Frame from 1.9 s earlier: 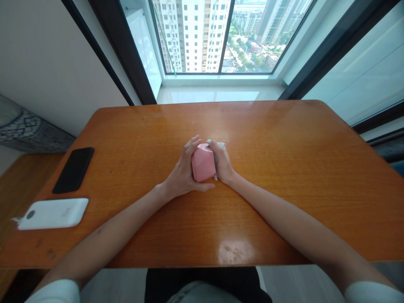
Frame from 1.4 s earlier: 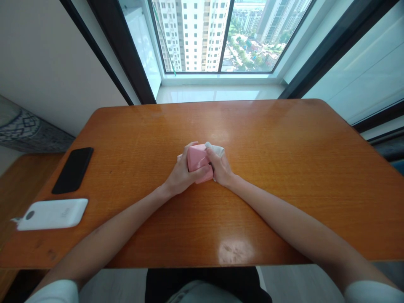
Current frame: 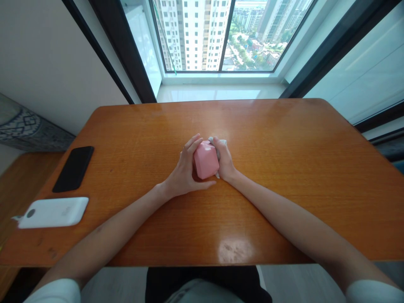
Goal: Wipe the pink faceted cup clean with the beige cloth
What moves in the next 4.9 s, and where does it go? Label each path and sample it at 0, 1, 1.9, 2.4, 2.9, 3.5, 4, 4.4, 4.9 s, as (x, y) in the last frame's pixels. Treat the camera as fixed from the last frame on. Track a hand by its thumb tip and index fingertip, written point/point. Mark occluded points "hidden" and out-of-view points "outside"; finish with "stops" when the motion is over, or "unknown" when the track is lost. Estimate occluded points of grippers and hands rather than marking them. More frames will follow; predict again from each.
left hand: (214, 184)/(201, 140) (213, 183)/(203, 142) (213, 181)/(206, 142) (211, 181)/(200, 137) (207, 172)/(200, 139) (207, 171)/(200, 139) (208, 172)/(200, 139) (212, 180)/(203, 138) (212, 181)/(204, 138)

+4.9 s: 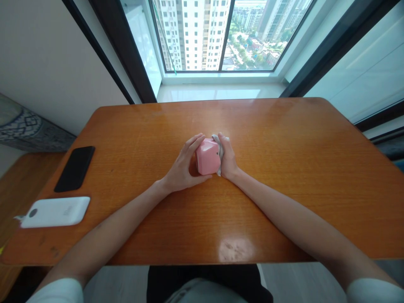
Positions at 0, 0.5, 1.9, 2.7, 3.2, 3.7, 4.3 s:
right hand: (222, 128)/(211, 147) (221, 129)/(213, 148) (213, 137)/(209, 153) (222, 129)/(210, 148) (211, 139)/(207, 154) (213, 136)/(209, 154) (213, 136)/(209, 153)

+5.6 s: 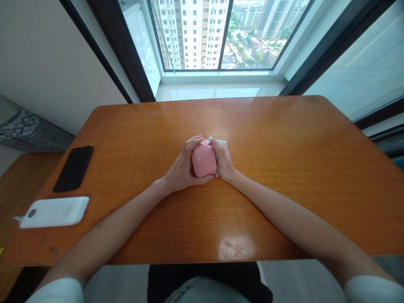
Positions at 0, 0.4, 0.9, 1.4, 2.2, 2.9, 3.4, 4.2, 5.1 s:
left hand: (213, 178)/(203, 140) (213, 178)/(203, 140) (212, 178)/(203, 140) (213, 178)/(203, 139) (213, 178)/(203, 139) (212, 179)/(203, 139) (212, 178)/(204, 139) (213, 179)/(205, 141) (209, 168)/(200, 141)

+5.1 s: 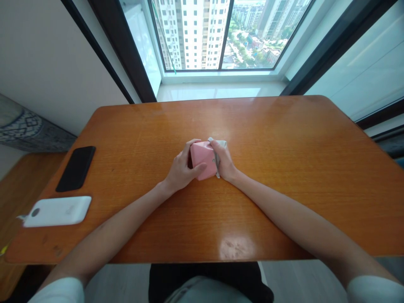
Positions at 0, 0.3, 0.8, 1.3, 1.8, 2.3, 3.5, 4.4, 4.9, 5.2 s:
left hand: (210, 168)/(201, 141) (213, 183)/(200, 138) (208, 167)/(200, 143) (212, 171)/(200, 142) (216, 187)/(200, 140) (211, 169)/(200, 142) (211, 175)/(202, 143) (211, 181)/(201, 140) (208, 171)/(201, 143) (212, 184)/(204, 143)

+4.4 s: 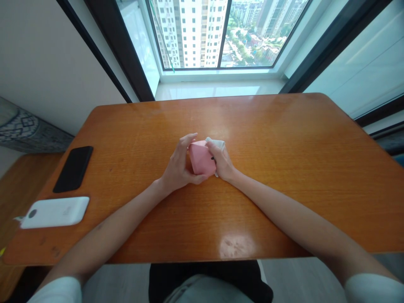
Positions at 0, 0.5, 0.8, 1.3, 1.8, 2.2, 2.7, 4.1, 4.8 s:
left hand: (209, 180)/(199, 139) (207, 170)/(199, 142) (210, 183)/(203, 142) (210, 184)/(200, 139) (208, 174)/(198, 141) (210, 179)/(200, 142) (212, 184)/(202, 142) (211, 177)/(201, 142) (208, 172)/(200, 142)

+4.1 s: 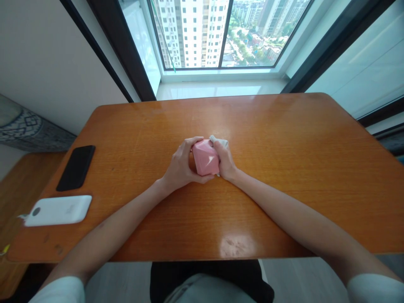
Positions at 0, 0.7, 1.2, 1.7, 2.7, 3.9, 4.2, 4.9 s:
right hand: (212, 139)/(207, 152) (207, 145)/(206, 156) (208, 144)/(205, 153) (212, 135)/(207, 151) (208, 146)/(206, 154) (202, 150)/(203, 159) stops

